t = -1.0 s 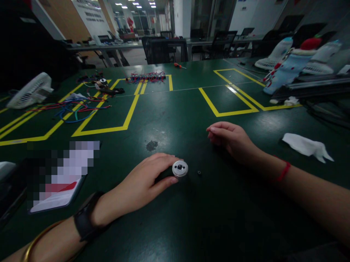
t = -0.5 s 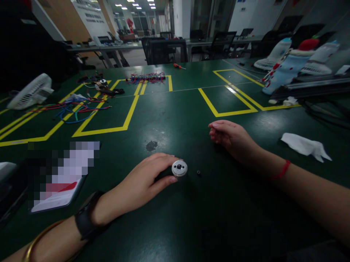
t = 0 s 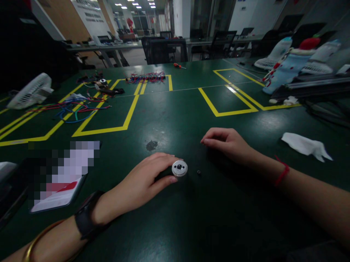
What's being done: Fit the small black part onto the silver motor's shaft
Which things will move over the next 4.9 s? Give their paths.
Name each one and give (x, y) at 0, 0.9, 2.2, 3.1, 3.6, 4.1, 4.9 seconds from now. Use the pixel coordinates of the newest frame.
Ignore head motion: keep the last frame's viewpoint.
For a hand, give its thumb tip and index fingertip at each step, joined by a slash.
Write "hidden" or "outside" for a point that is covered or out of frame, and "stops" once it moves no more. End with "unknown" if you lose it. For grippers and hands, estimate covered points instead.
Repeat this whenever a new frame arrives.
small black ring-shaped part: (199, 173) (179, 166) (181, 166) (181, 166) (180, 166) (198, 173) (198, 173)
right hand: (204, 143)/(202, 144) (184, 170)/(178, 165) (215, 121)/(211, 125) (202, 139)/(201, 141) (182, 168)/(181, 164) (202, 177)/(198, 174) (216, 120)/(215, 125)

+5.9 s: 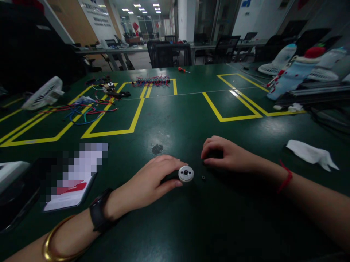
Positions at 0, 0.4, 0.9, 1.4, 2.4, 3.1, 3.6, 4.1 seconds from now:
small black ring-shaped part: (203, 178) (199, 174) (187, 169) (186, 172) (187, 172) (187, 172) (187, 172) (187, 163)
right hand: (206, 163)/(204, 161) (202, 177)/(199, 173) (190, 174)/(185, 168) (191, 179)/(185, 174) (218, 125)/(216, 131) (215, 131)/(213, 136) (206, 142)/(204, 144) (192, 166)/(188, 164)

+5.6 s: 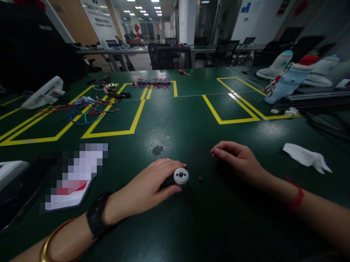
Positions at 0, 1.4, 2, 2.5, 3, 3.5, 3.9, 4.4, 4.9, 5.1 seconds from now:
small black ring-shaped part: (200, 178) (200, 178) (200, 178) (200, 178) (181, 172) (197, 178) stops
right hand: (215, 151)/(212, 153) (190, 175)/(190, 172) (217, 144)/(216, 146) (201, 165)/(201, 168) (185, 172)/(182, 170) (202, 180)/(197, 178) (203, 182)/(197, 178) (222, 141)/(222, 143) (207, 179)/(200, 176) (203, 182)/(198, 178)

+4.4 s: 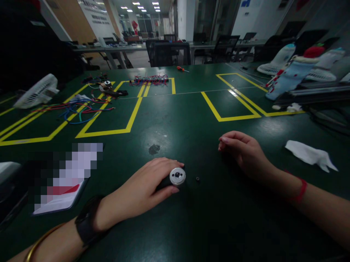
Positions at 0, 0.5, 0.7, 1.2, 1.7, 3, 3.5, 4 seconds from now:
small black ring-shaped part: (197, 179) (197, 179) (196, 179) (177, 175) (178, 174) (178, 174) (196, 168) (199, 178)
right hand: (222, 139)/(222, 141) (206, 179)/(199, 176) (201, 181)/(197, 178) (180, 179)/(176, 174) (210, 151)/(211, 155) (188, 176)/(180, 170) (200, 172)/(198, 170) (205, 178)/(200, 173)

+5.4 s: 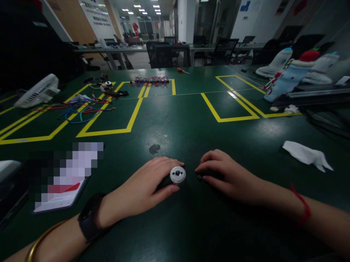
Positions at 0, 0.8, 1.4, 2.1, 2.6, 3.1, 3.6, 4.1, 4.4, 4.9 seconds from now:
small black ring-shaped part: (199, 177) (178, 172) (177, 173) (177, 173) (177, 173) (177, 173) (197, 170) (198, 177) stops
right hand: (206, 178)/(197, 174) (184, 178)/(177, 175) (221, 143)/(220, 145) (217, 146)/(216, 148) (213, 149)/(211, 152) (189, 175)/(183, 170) (200, 173)/(198, 171) (202, 181)/(197, 177) (218, 146)/(216, 148) (223, 140)/(223, 142)

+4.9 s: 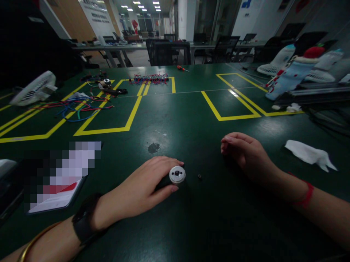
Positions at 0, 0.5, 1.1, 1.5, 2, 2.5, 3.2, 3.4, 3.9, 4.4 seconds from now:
small black ring-shaped part: (200, 177) (200, 177) (178, 170) (177, 173) (177, 173) (177, 173) (177, 173) (177, 172) (198, 177) (199, 178)
right hand: (225, 139)/(224, 141) (208, 169)/(204, 167) (185, 172)/(181, 169) (189, 177)/(185, 175) (227, 134)/(226, 138) (223, 138)/(222, 141) (192, 173)/(185, 166) (178, 178)/(175, 175) (203, 180)/(199, 177) (207, 173)/(202, 168)

